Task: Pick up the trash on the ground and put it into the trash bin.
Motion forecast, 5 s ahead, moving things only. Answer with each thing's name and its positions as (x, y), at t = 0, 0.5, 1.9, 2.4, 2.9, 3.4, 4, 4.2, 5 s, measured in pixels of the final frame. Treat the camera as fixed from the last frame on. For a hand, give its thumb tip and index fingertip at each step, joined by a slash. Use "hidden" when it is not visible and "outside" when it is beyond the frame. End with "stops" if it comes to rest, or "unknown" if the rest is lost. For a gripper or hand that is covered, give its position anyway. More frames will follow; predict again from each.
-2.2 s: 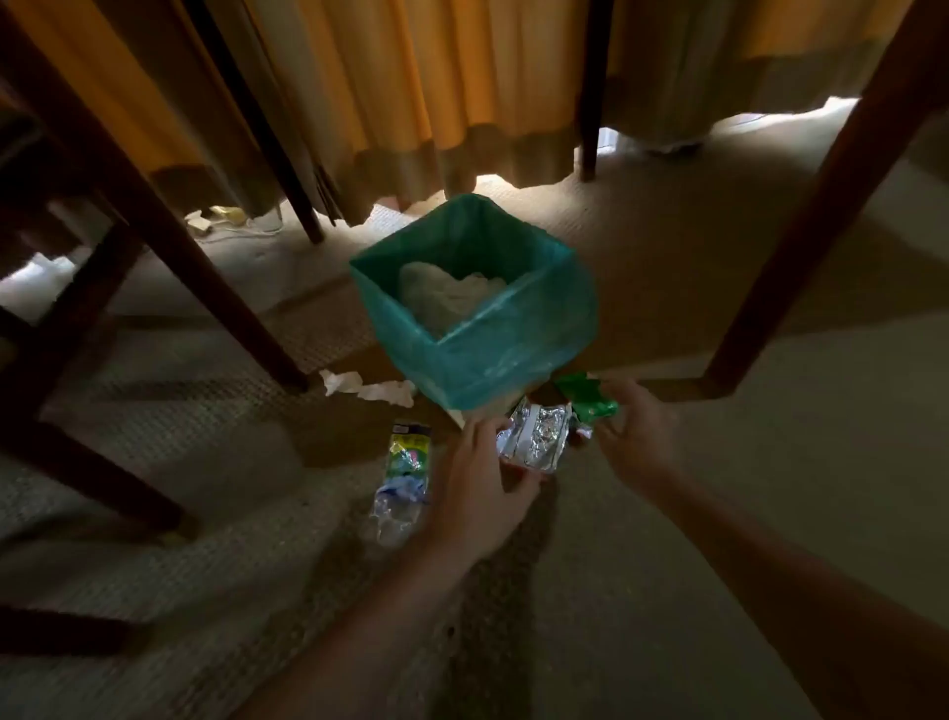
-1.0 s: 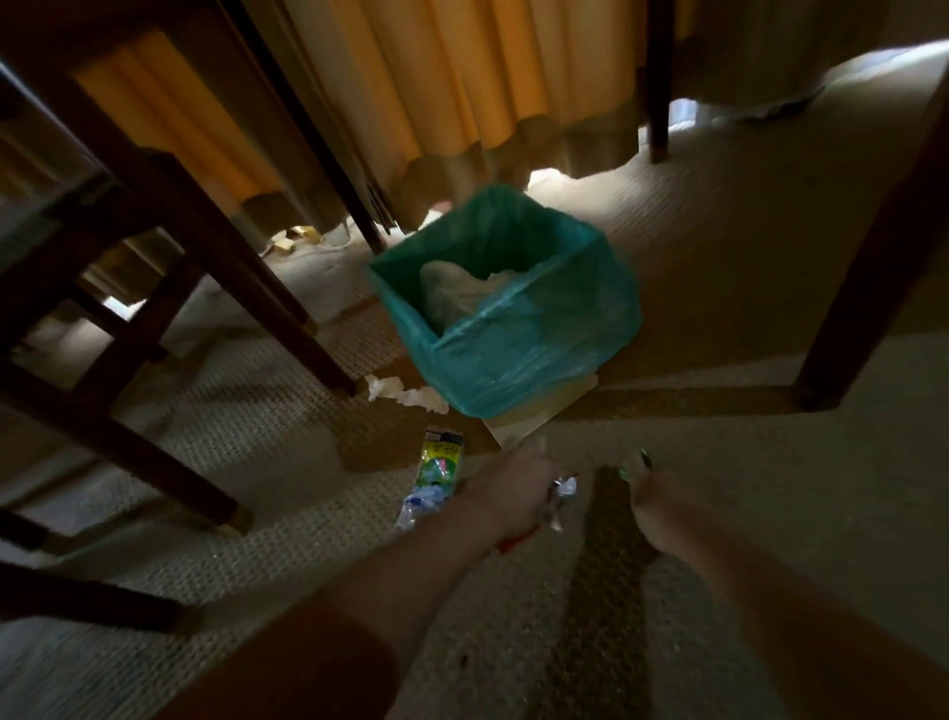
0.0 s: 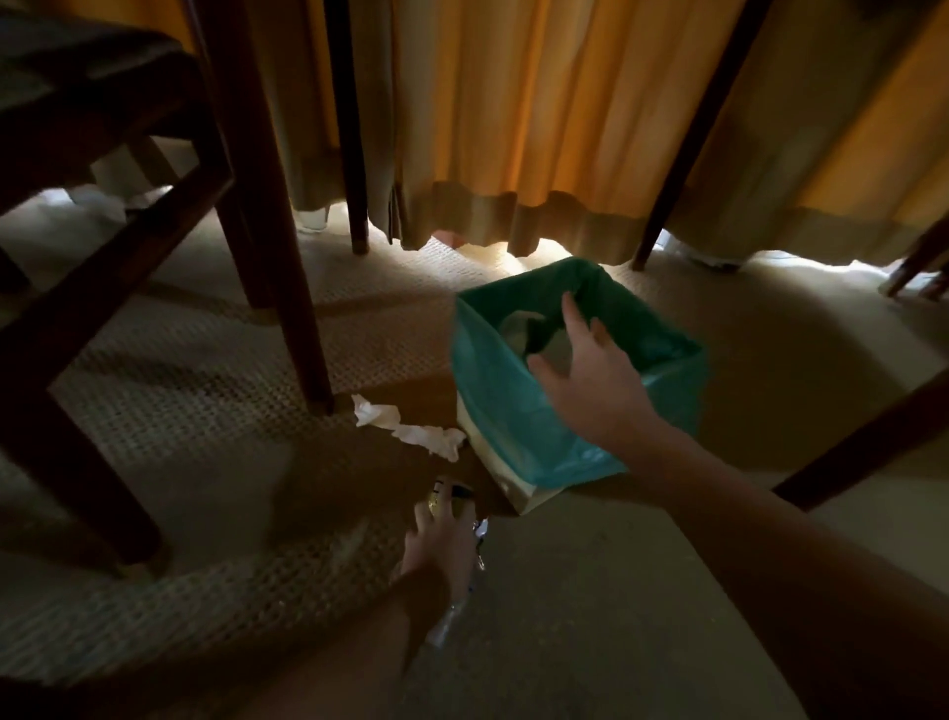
silver and red foil wrapper: (477, 546) (455, 558) (398, 446) (409, 452) (590, 354) (583, 369) stops
clear packet with yellow-green label: (449, 564) (436, 566) (385, 419) (385, 386) (593, 279) (607, 341) (698, 317) (647, 348) (652, 375)
long twisted white tissue: (408, 429) (408, 429) (405, 419) (406, 426) (477, 377) (578, 308) hidden hidden hidden
teal garbage bag with wrappers: (575, 371) (576, 369) (574, 369) (572, 367) (598, 363) (607, 369) (624, 405) (617, 408) (615, 402)
cream trash bin: (549, 423) (549, 419) (551, 419) (549, 419) (572, 418) (591, 425) (603, 441) (592, 446) (600, 436)
left hand: (468, 565)/(475, 494) (450, 557)/(448, 485) (399, 421)/(390, 399) (391, 376)/(374, 387) (613, 289)/(595, 258) (632, 413)/(567, 321) (614, 384)/(620, 327) (578, 372)/(572, 305) (534, 345)/(528, 323)
right hand: (531, 351)/(568, 291) (504, 356)/(538, 393) (505, 357)/(542, 394) (507, 355)/(543, 394) (569, 411)/(570, 406) (635, 413)/(616, 386) (622, 359)/(616, 328) (567, 377)/(587, 346) (671, 384)/(692, 305)

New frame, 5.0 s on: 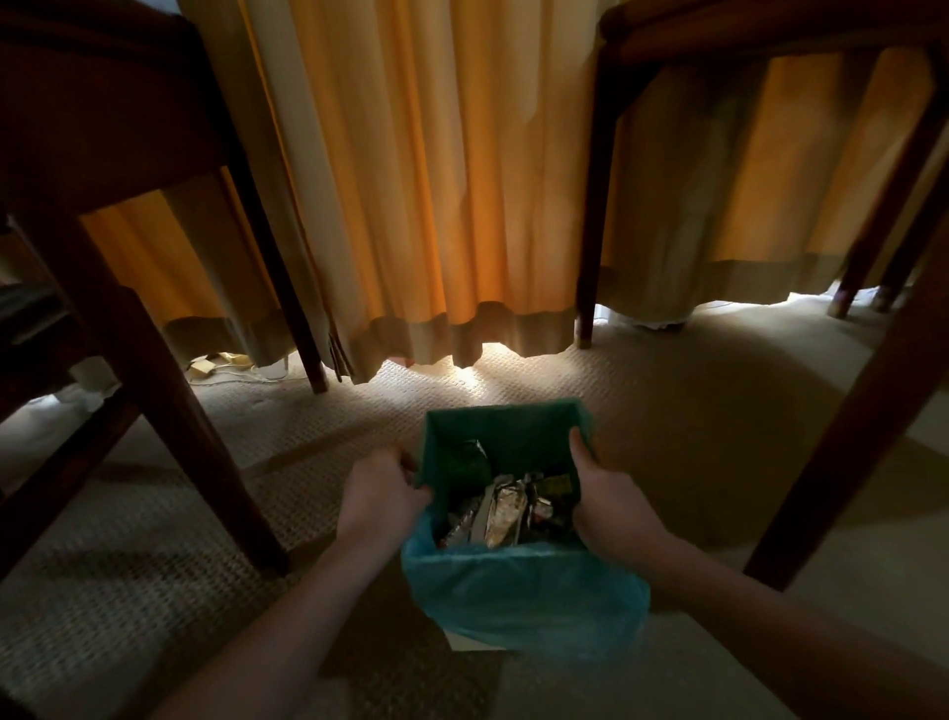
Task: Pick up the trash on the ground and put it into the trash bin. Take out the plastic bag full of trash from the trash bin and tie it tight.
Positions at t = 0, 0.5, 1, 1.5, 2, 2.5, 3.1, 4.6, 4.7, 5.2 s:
small crumpled tissue: hidden (578, 498) (578, 498) (567, 507) (591, 434) (467, 431) hidden hidden hidden hidden
teal garbage bag with wrappers: (516, 531) (464, 524) (473, 520) (473, 520) (473, 520) (473, 520) (466, 530) (452, 487) (445, 481) (426, 431)
cream trash bin: (507, 572) (462, 571) (470, 555) (470, 555) (470, 555) (470, 555) (454, 578) (463, 572) stops
left hand: (429, 488)/(420, 467) (375, 501)/(357, 468) (568, 452)/(573, 431) (561, 468)/(575, 479) (582, 457)/(557, 429) (450, 405)/(422, 380) (376, 491)/(372, 455) (344, 477)/(350, 503) (323, 423)/(338, 445) (326, 304)/(334, 302)
right hand: (572, 499)/(573, 416) (516, 488)/(510, 420) (580, 505)/(581, 475) (572, 533)/(558, 503) (578, 434)/(579, 428) (467, 441)/(458, 407) (532, 489)/(519, 467) (552, 398)/(566, 423) (538, 377)/(543, 406) (540, 243)/(525, 261)

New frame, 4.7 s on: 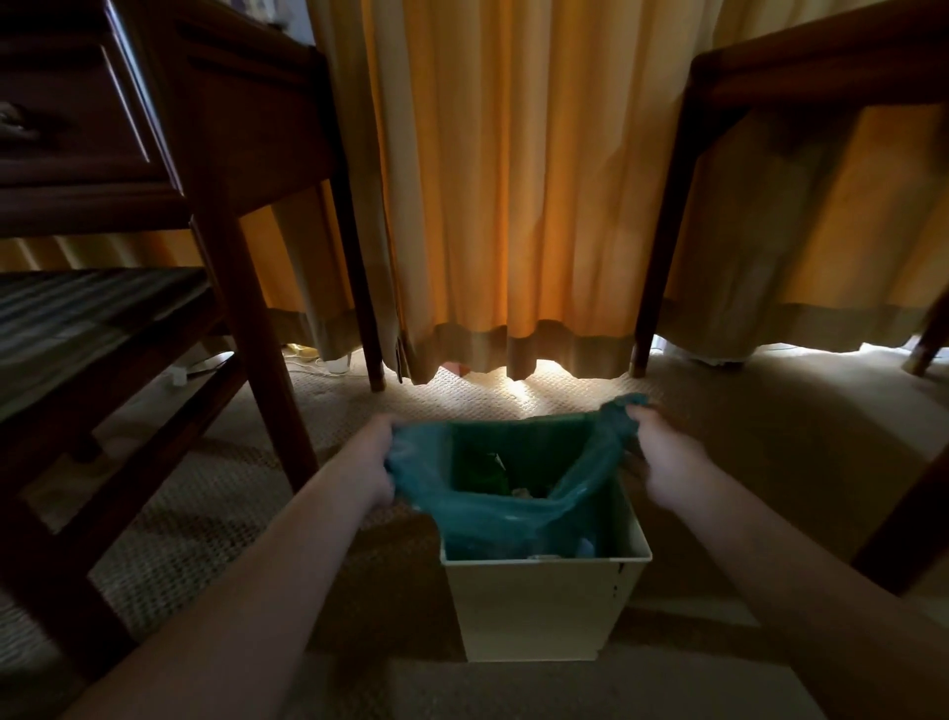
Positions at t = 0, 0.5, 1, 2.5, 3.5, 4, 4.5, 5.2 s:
teal garbage bag with wrappers: (519, 487) (525, 437) (541, 461) (547, 475) (531, 480) (539, 483) (532, 475) (521, 481)
left hand: (414, 419)/(423, 440) (440, 312)/(446, 312) (434, 309)/(434, 319) (445, 329)/(456, 358) (557, 418)/(554, 430) (524, 386)/(522, 395) (533, 377)/(541, 392) (474, 410)/(469, 401)
right hand: (614, 400)/(614, 428) (648, 277)/(631, 291) (629, 353)/(626, 359) (654, 425)/(647, 421) (557, 368)/(545, 372) (543, 411)/(530, 414) (554, 403)/(523, 396) (591, 417)/(590, 404)

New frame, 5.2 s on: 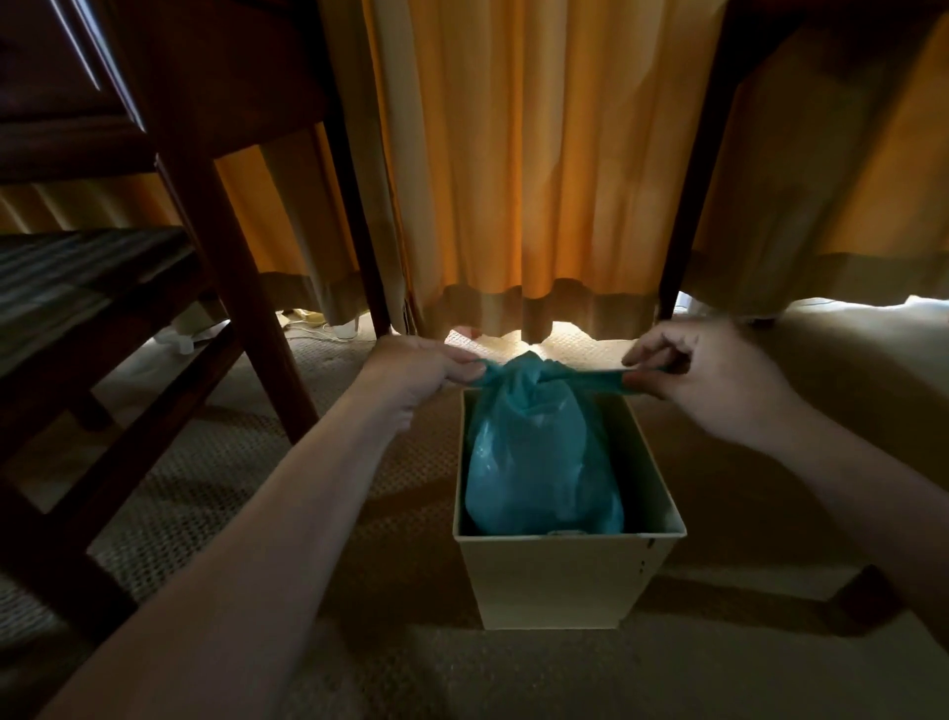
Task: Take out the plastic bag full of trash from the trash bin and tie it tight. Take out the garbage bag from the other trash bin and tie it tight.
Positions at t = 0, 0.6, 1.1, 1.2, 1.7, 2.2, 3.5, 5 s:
teal garbage bag with wrappers: (541, 453) (522, 454) (570, 481) (600, 438) (896, 541) outside hidden hidden
left hand: (487, 375)/(481, 364) (491, 320)/(494, 322) (562, 409)/(587, 386) (612, 352)/(633, 335) outside outside/(777, 682) unknown
right hand: (620, 381)/(619, 366) (522, 500)/(529, 418) (612, 398)/(612, 377) (681, 365)/(667, 358) outside outside unknown

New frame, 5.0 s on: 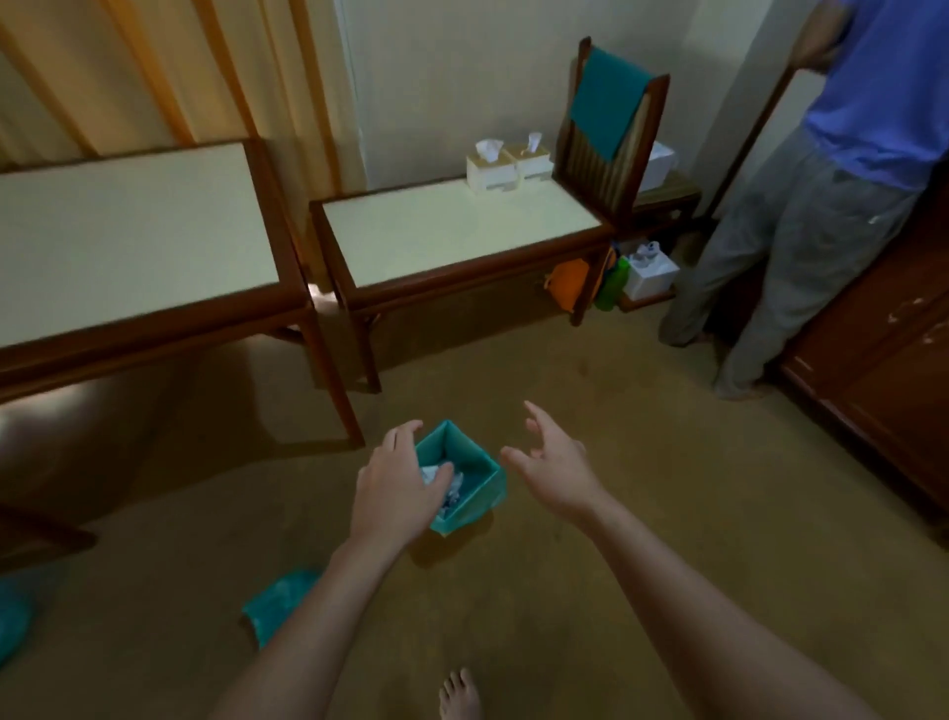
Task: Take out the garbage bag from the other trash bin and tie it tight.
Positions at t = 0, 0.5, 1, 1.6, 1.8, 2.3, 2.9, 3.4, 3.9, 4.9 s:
teal garbage bag with white paper: (457, 475) (457, 475) (455, 480) (465, 483) (468, 482) (472, 485) (472, 482) (470, 468) (463, 462) (480, 477)
cream trash bin: (455, 493) (455, 493) (456, 493) (466, 497) (470, 497) (476, 501) stops
left hand: (454, 459)/(423, 413) (463, 457)/(440, 441) (437, 480)/(412, 462) (421, 484)/(428, 463) (427, 482)/(435, 463) (435, 485)/(433, 463) (433, 489)/(447, 504) (434, 498)/(431, 504) (405, 458)/(410, 454) (451, 455)/(456, 445)
right hand: (504, 448)/(526, 393) (481, 440)/(478, 410) (472, 456)/(459, 431) (501, 462)/(488, 457) (493, 462)/(488, 449) (492, 466)/(495, 475) (502, 468)/(496, 481) (514, 464)/(511, 470) (495, 423)/(491, 423) (462, 492)/(450, 441)

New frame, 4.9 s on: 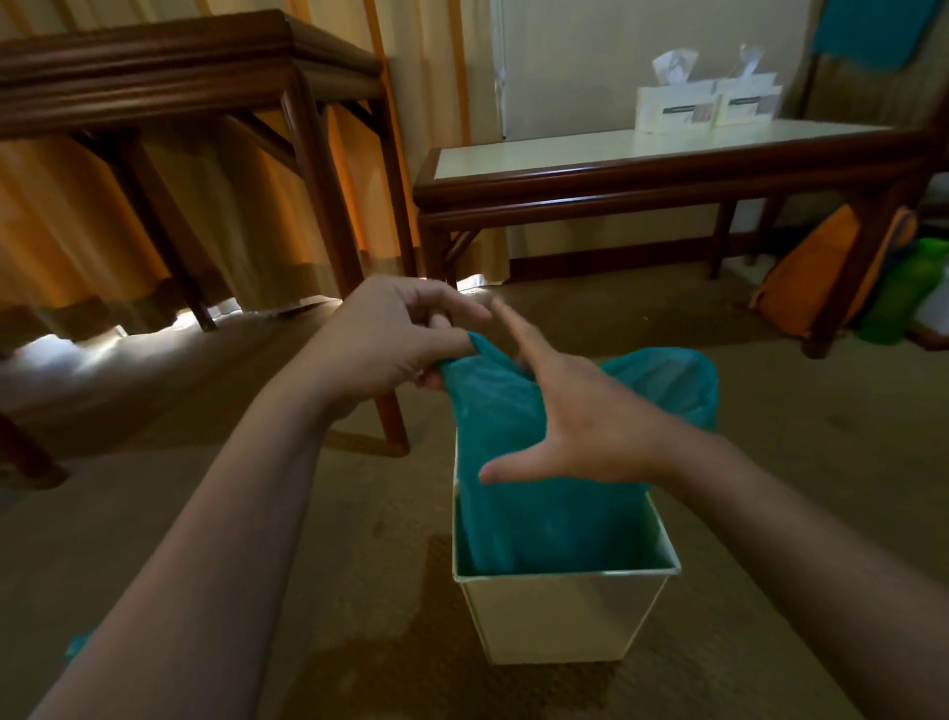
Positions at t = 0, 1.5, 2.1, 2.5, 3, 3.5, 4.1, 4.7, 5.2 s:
teal garbage bag with white paper: (560, 468) (552, 478) (563, 483) (553, 482) (562, 486) (559, 489) (552, 487) (536, 496) (545, 508)
left hand: (471, 343)/(490, 316) (399, 336)/(424, 356) (563, 448)/(558, 451) (560, 397)/(563, 430) (560, 428)/(554, 415) (528, 388)/(544, 406) (513, 396)/(512, 395) (483, 381)/(494, 389) (542, 532)/(537, 452)
right hand: (484, 473)/(481, 313) (684, 435)/(677, 422) (647, 329)/(595, 330) (539, 392)/(526, 398) (601, 364)/(563, 364) (571, 413)/(547, 405) (572, 434)/(562, 431) (551, 491)/(557, 421) (560, 490)/(555, 474)

